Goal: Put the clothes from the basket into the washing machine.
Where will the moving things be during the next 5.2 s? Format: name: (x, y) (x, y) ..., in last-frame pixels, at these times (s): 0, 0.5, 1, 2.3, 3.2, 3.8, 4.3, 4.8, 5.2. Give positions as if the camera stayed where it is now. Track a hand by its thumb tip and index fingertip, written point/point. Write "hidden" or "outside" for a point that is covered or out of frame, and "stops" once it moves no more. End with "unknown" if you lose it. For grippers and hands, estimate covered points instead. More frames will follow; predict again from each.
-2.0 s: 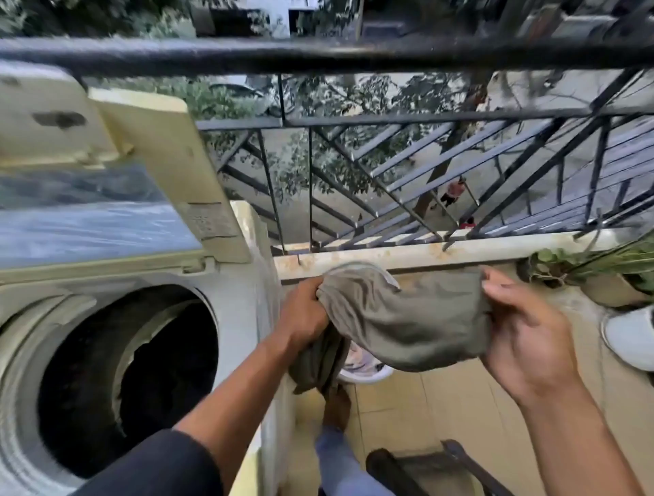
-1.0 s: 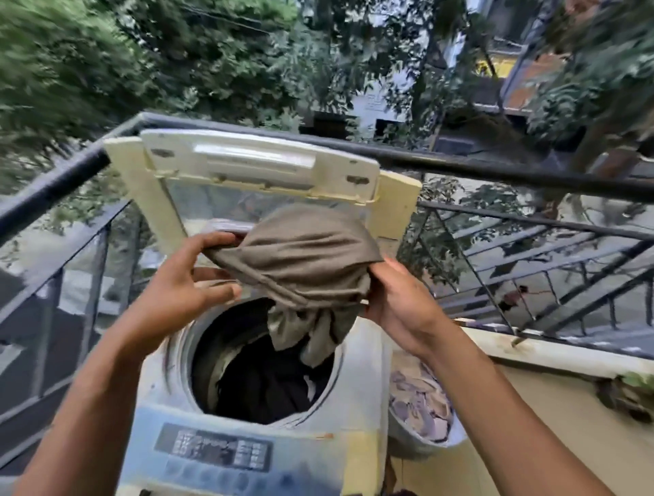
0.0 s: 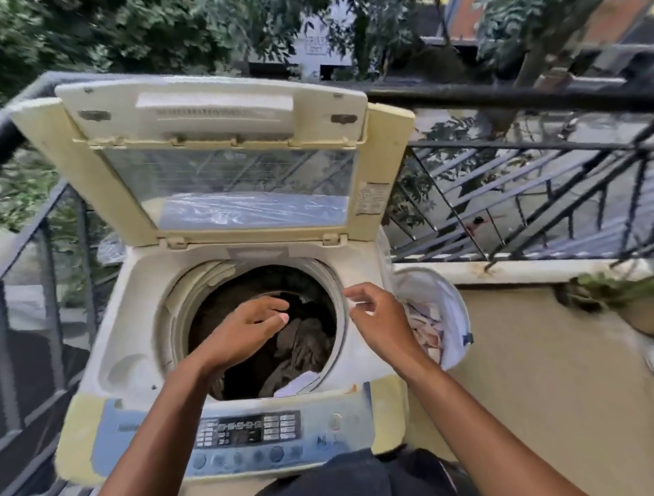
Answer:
purple, beige and orange patterned sheet: (424, 329) (424, 329) (424, 329) (424, 329) (427, 322) (437, 311) (457, 280) (459, 281) (464, 281)
left hand: (288, 314)/(295, 307) (413, 291)/(417, 289) (438, 326)/(433, 324) (430, 341)/(417, 334) (428, 363)/(418, 353) (437, 356)/(422, 349) (454, 322)/(426, 314) (441, 314)/(433, 326) (454, 311)/(432, 308)
right hand: (357, 311)/(344, 298) (441, 327)/(433, 320) (450, 335)/(446, 330) (444, 346)/(438, 346) (437, 356)/(435, 354) (445, 336)/(445, 340) (469, 296)/(481, 297) (473, 304)/(475, 307) (472, 304)/(475, 301)

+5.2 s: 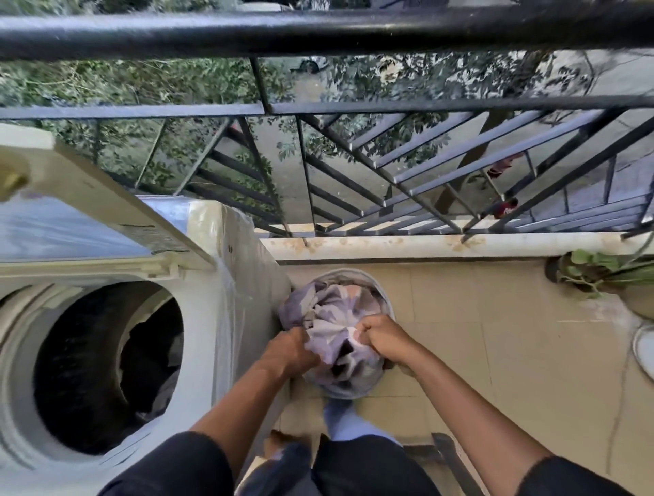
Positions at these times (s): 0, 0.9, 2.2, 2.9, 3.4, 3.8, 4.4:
purple, beige and orange patterned sheet: (335, 327) (320, 374) (297, 354) (294, 383) (289, 352) (302, 364) (294, 411)
left hand: (330, 355)/(317, 340) (305, 366)/(297, 367) (223, 229)/(225, 258) (287, 310)/(303, 304) (235, 256)/(256, 291) (253, 290)/(243, 261) (337, 365)/(323, 320)
right hand: (365, 339)/(362, 343) (365, 355)/(357, 323) (383, 304)/(404, 314) (328, 319)/(334, 309) (351, 356)/(363, 347) (406, 298)/(407, 321) (315, 308)/(313, 328)

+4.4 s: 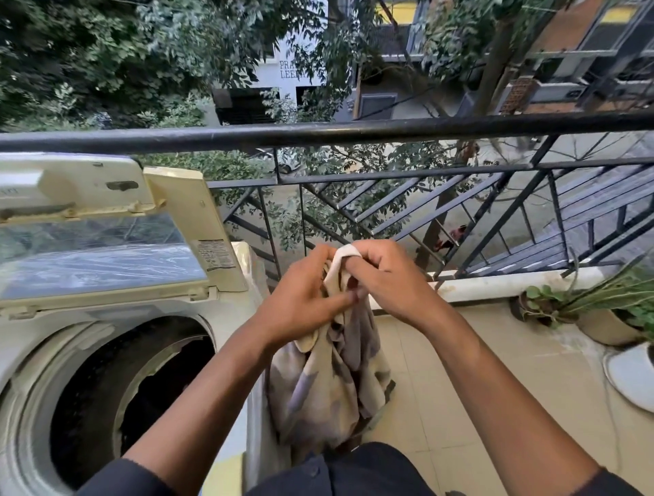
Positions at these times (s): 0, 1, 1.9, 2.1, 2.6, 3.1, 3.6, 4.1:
purple, beige and orange patterned sheet: (329, 358) (325, 342) (321, 330) (322, 334) (340, 321) (327, 343) (318, 321) (326, 321)
left hand: (361, 293)/(349, 269) (314, 256)/(317, 256) (309, 249)/(318, 256) (303, 259)/(313, 264) (299, 263)/(295, 253) (314, 283)/(317, 266) (296, 255)/(291, 236) (335, 284)/(325, 261)
right hand: (345, 256)/(343, 274) (374, 321)/(376, 330) (341, 351)/(362, 330) (378, 336)/(380, 334) (399, 236)/(380, 238) (361, 288)/(345, 269) (377, 345)/(380, 350) (365, 277)/(357, 283)

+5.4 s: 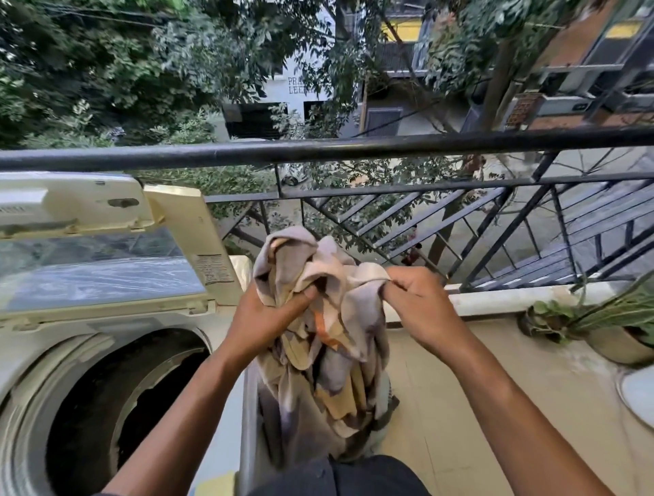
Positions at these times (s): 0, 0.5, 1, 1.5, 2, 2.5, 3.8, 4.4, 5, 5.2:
purple, beige and orange patterned sheet: (323, 337) (306, 331) (302, 302) (327, 327) (314, 321) (304, 290) (300, 297) (307, 309) (319, 303) (315, 304)
left hand: (319, 293)/(307, 269) (307, 286)/(294, 257) (305, 258)/(287, 221) (309, 287)/(288, 254) (307, 271)/(295, 238) (283, 239)/(277, 214) (288, 265)/(265, 236) (291, 262)/(262, 228) (334, 286)/(303, 233) (329, 269)/(284, 230)
right hand: (375, 283)/(387, 302) (364, 307)/(345, 292) (361, 362)/(368, 354) (388, 266)/(365, 261) (350, 286)/(324, 254) (372, 350)/(373, 355) (352, 334)/(353, 292) (370, 283)/(365, 302) (334, 255)/(311, 241) (359, 244)/(321, 237)

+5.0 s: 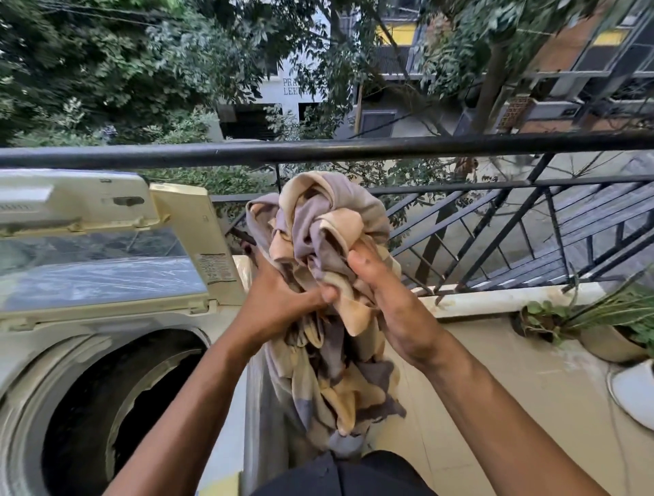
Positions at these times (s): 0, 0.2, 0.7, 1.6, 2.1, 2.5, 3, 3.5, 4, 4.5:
purple, beige and orange patterned sheet: (327, 302) (323, 302) (316, 273) (345, 296) (337, 285) (334, 283) (313, 260) (338, 290) (331, 290) (326, 291)
left hand: (342, 285)/(309, 233) (336, 268)/(289, 230) (301, 235)/(281, 203) (304, 274)/(287, 240) (347, 300)/(313, 238) (313, 258)/(272, 224) (273, 227)/(248, 201) (300, 282)/(259, 242) (305, 282)/(296, 238) (321, 272)/(276, 224)
right hand: (343, 254)/(319, 240) (368, 243)/(329, 237) (358, 337)/(366, 317) (381, 248)/(374, 233) (345, 279)/(333, 277) (357, 273)/(328, 255) (358, 345)/(365, 322) (437, 231)/(412, 230) (344, 258)/(331, 223) (324, 265)/(312, 217)

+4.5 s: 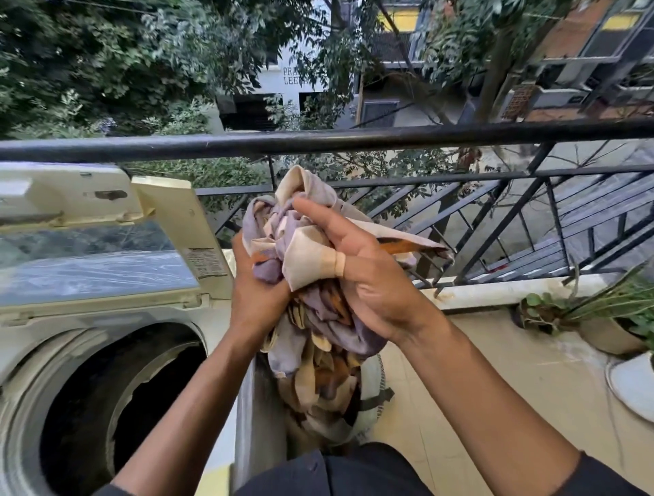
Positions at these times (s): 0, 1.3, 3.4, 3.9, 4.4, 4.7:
purple, beige and orange patterned sheet: (312, 286) (310, 297) (304, 275) (295, 261) (280, 251) (277, 251)
left hand: (308, 267)/(262, 218) (226, 275)/(227, 253) (266, 245)/(255, 252) (295, 258)/(277, 258) (211, 205)/(192, 192) (211, 195)/(183, 185)
right hand: (308, 260)/(297, 211) (416, 264)/(399, 272) (361, 277)/(360, 297) (291, 291)/(292, 281) (359, 347)/(373, 305) (364, 333)/(365, 332)

